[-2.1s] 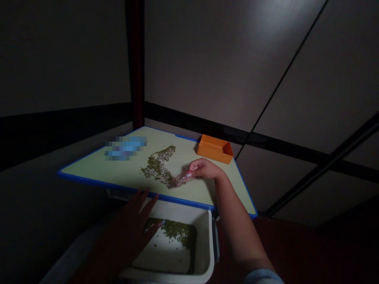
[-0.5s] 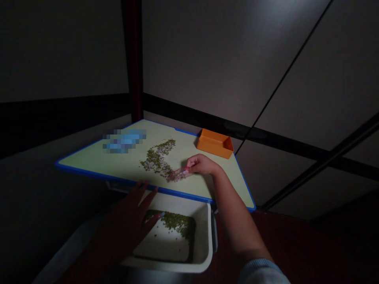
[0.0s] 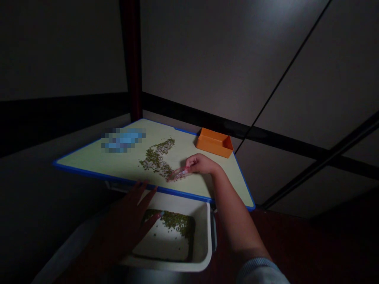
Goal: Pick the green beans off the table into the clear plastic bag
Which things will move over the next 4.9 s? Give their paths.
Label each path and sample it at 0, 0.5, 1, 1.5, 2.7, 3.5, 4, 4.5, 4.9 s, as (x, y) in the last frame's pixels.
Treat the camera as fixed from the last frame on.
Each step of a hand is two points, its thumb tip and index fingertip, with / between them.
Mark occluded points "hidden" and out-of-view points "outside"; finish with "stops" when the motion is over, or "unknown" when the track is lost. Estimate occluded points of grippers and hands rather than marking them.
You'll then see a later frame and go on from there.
small clear plastic bag: (178, 174) (177, 175) (179, 176) (194, 168) (190, 169) (189, 168) (191, 167) (186, 171) (186, 171)
right hand: (184, 174)/(187, 171) (183, 176)/(185, 172) (187, 175)/(188, 174) (201, 167)/(200, 165) (193, 166)/(195, 166) (193, 165)/(196, 165) (194, 165)/(197, 164) (189, 168)/(191, 167) (189, 168)/(191, 167)

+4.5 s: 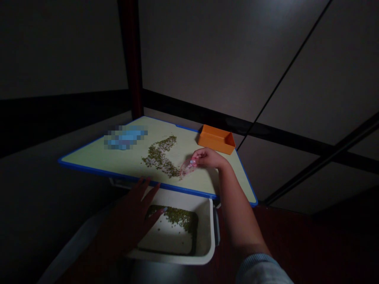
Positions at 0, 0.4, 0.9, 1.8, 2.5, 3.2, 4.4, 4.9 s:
small clear plastic bag: (188, 167) (188, 168) (188, 168) (182, 158) (199, 158) stops
right hand: (191, 164)/(194, 163) (191, 164)/(194, 164) (189, 165)/(192, 164) (187, 156)/(193, 160) (174, 203)/(165, 192) (173, 203)/(165, 193) (178, 199)/(169, 189) (197, 191)/(186, 179)

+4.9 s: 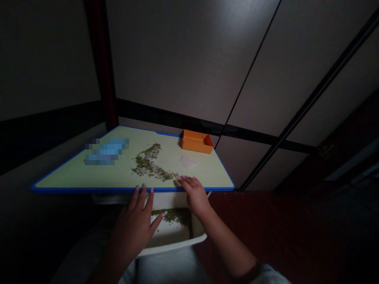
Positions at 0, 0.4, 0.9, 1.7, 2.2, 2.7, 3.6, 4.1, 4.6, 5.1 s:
right hand: (189, 189)/(177, 181) (180, 194)/(170, 186) (186, 189)/(174, 180) (190, 187)/(178, 178) (189, 180)/(178, 172) (188, 178)/(177, 170) (182, 168)/(176, 162) (184, 164)/(179, 158) (190, 150)/(189, 145) (182, 163)/(176, 160)

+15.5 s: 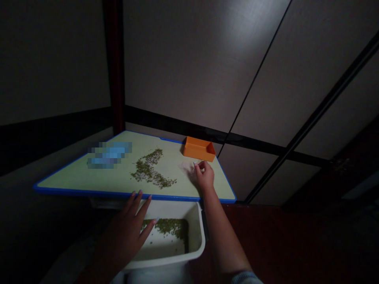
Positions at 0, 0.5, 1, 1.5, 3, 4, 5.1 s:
small clear plastic bag: (189, 168) (185, 167) (179, 174) (180, 179) (197, 190) (196, 192) (192, 184)
right hand: (196, 164)/(197, 168) (191, 165)/(186, 161) (182, 170)/(176, 169) (182, 175)/(176, 177) (191, 190)/(192, 187) (190, 191)/(191, 188) (190, 181)/(191, 180)

